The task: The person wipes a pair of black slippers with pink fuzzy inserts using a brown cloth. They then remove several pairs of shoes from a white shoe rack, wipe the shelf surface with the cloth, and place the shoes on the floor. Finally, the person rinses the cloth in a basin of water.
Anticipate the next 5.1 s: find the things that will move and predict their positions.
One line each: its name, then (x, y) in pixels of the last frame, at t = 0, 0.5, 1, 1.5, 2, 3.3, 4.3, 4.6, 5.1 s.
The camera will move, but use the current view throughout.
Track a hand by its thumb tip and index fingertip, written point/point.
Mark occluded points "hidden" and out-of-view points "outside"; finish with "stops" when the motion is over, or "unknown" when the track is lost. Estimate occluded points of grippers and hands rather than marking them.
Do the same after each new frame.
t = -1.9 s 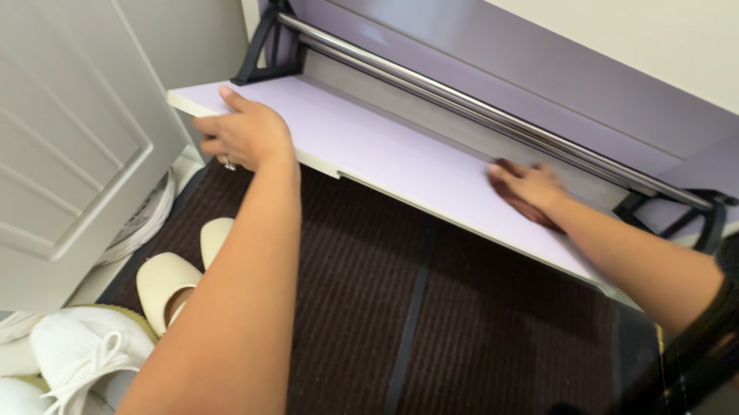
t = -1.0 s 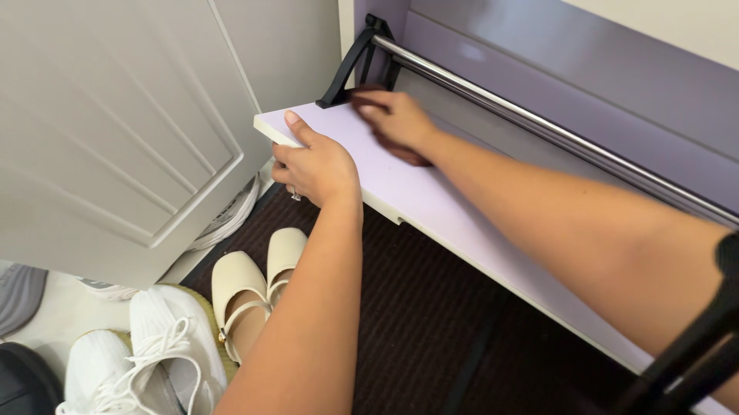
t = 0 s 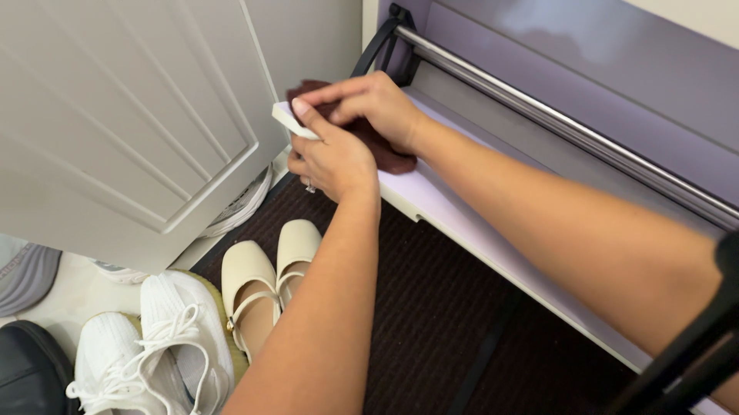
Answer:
brown cloth: (356, 129) (513, 157) (728, 312) (476, 248) outside outside (625, 237) (500, 199) (678, 253)
left hand: (299, 107)/(299, 136) (311, 111)/(306, 140) (306, 105)/(312, 131) (304, 109)/(314, 135) (313, 105)/(319, 135) (324, 95)/(313, 143) (429, 122)/(415, 121) (453, 136)/(418, 151) (443, 145)/(405, 159)
right hand: (343, 122)/(317, 107) (504, 146)/(493, 128) (695, 285)/(697, 270) (490, 209)/(465, 183) outside outside (591, 224)/(591, 208) (515, 222)/(490, 194) (655, 242)/(649, 228)

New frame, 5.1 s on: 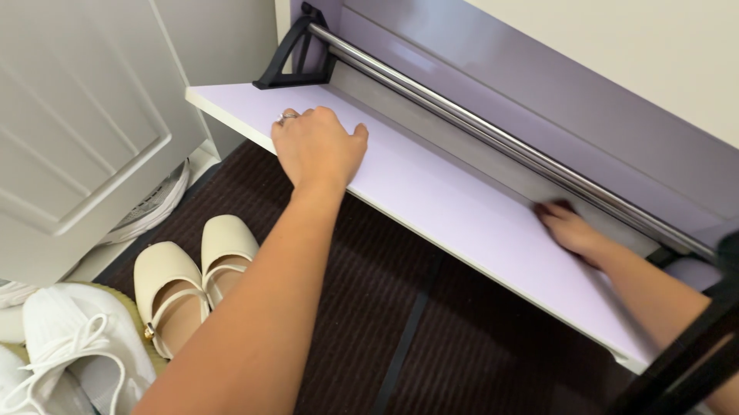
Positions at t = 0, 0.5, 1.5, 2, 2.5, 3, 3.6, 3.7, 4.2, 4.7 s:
brown cloth: (561, 221) (636, 139) (443, 50) (446, 83) (572, 149) (524, 161) (671, 242) (627, 250) (572, 233) (405, 140)
left hand: (361, 130)/(328, 144) (359, 129)/(330, 147) (359, 138)/(332, 140) (357, 139)/(331, 143) (355, 136)/(327, 150) (354, 136)/(322, 149) (349, 133)/(322, 141) (347, 132)/(325, 141) (354, 132)/(331, 135) (357, 144)/(330, 145)
right hand: (544, 214)/(541, 204) (644, 172)/(619, 153) (443, 81)/(415, 28) (456, 108)/(432, 108) (557, 161)/(537, 160) (537, 185)/(540, 147) (704, 255)/(688, 227) (655, 256)/(632, 233) (537, 213)/(552, 219) (378, 131)/(396, 120)

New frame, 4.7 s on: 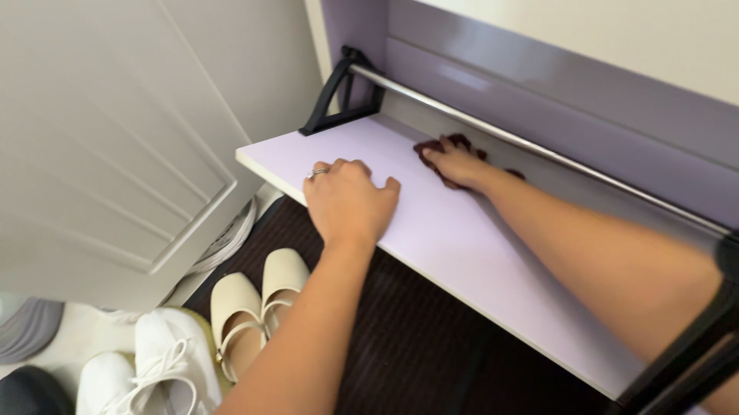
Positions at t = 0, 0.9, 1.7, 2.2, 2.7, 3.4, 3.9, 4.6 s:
brown cloth: (453, 158) (374, 115) (334, 135) (343, 79) (401, 150) (607, 267) outside outside
left hand: (391, 182)/(363, 184) (389, 177)/(367, 181) (374, 179)/(368, 183) (371, 182)/(367, 185) (367, 175)/(362, 179) (378, 175)/(365, 174) (378, 167)/(369, 170) (377, 165)/(372, 169)
right hand: (422, 152)/(443, 136) (363, 116)/(379, 97) (347, 136)/(335, 118) (345, 112)/(312, 69) (401, 149)/(399, 143) (589, 248)/(594, 267) outside outside

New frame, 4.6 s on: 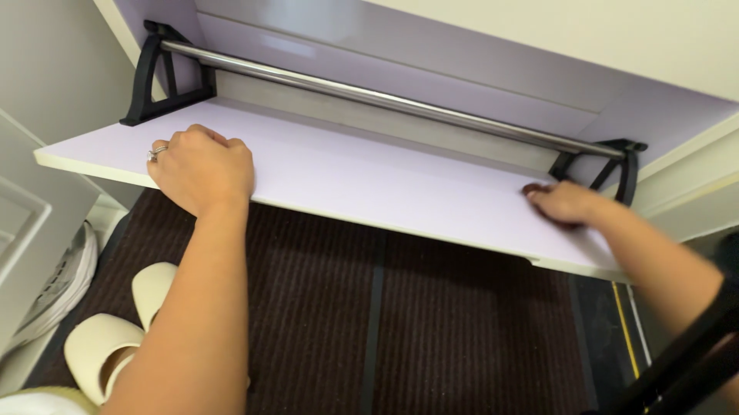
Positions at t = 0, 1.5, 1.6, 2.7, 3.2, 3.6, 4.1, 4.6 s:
brown cloth: (547, 203) (459, 175) (445, 183) (472, 188) (450, 188) (494, 186) (539, 188) (503, 199)
left hand: (223, 146)/(219, 151) (259, 143)/(237, 145) (259, 143)/(237, 144) (247, 142)/(227, 148) (300, 166)/(290, 154) (379, 229)/(380, 219) (318, 258)/(327, 240) (316, 101)/(302, 100)
right hand: (528, 192)/(543, 204) (461, 168)/(444, 118) (433, 161)/(429, 139) (457, 182)/(454, 170) (430, 180)/(421, 174) (472, 181)/(456, 172) (522, 172)/(519, 177) (503, 162)/(511, 182)

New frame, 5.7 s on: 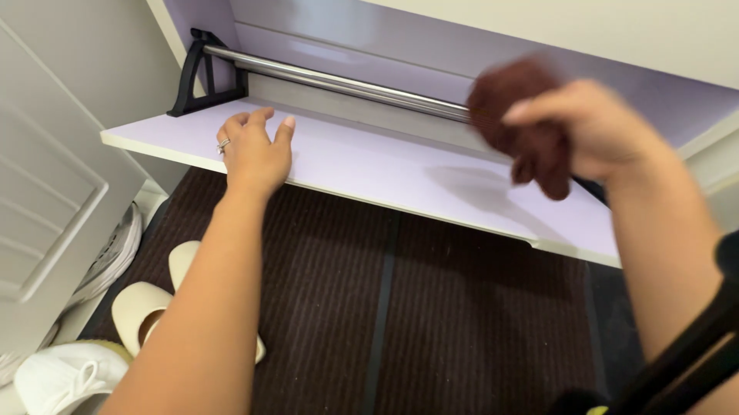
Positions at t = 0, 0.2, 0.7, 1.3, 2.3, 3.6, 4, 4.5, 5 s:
brown cloth: (522, 121) (469, 188) (381, 167) (512, 144) (579, 183) (561, 177) (550, 174) (545, 168) (528, 166)
left hand: (290, 122)/(267, 113) (271, 112)/(261, 123) (273, 118)/(260, 128) (274, 114)/(265, 124) (520, 205)/(517, 210) (513, 230)/(524, 201) (413, 172)/(406, 159) (338, 149)/(330, 139) (355, 284)/(349, 272)
right hand: (509, 108)/(494, 109) (443, 190)/(453, 171) (387, 173)/(389, 162) (501, 129)/(496, 132) (571, 162)/(578, 175) (548, 160)/(550, 158) (531, 162)/(536, 157) (528, 165)/(532, 155) (526, 175)/(527, 163)

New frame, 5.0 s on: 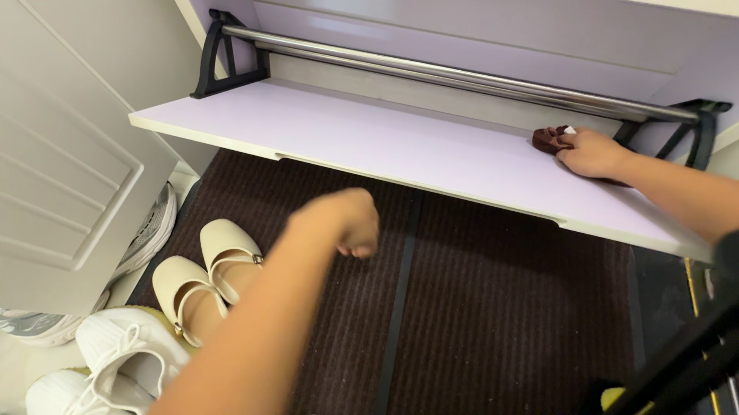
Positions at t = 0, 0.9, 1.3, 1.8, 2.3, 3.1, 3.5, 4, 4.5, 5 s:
brown cloth: (561, 145) (546, 153) (555, 150) (620, 152) (597, 152) (367, 160) (459, 100) hidden hidden hidden
left hand: (362, 264)/(358, 253) (371, 192)/(372, 199) (334, 230)/(342, 232) (453, 141)/(451, 129) (448, 262)/(438, 257) (286, 225)/(277, 211) (255, 93)/(244, 129) unknown
right hand: (558, 155)/(560, 142) (536, 148)/(536, 139) (548, 157)/(554, 151) (610, 157)/(612, 149) (582, 146)/(593, 150) (369, 183)/(345, 156) (486, 15)/(435, 44) unknown

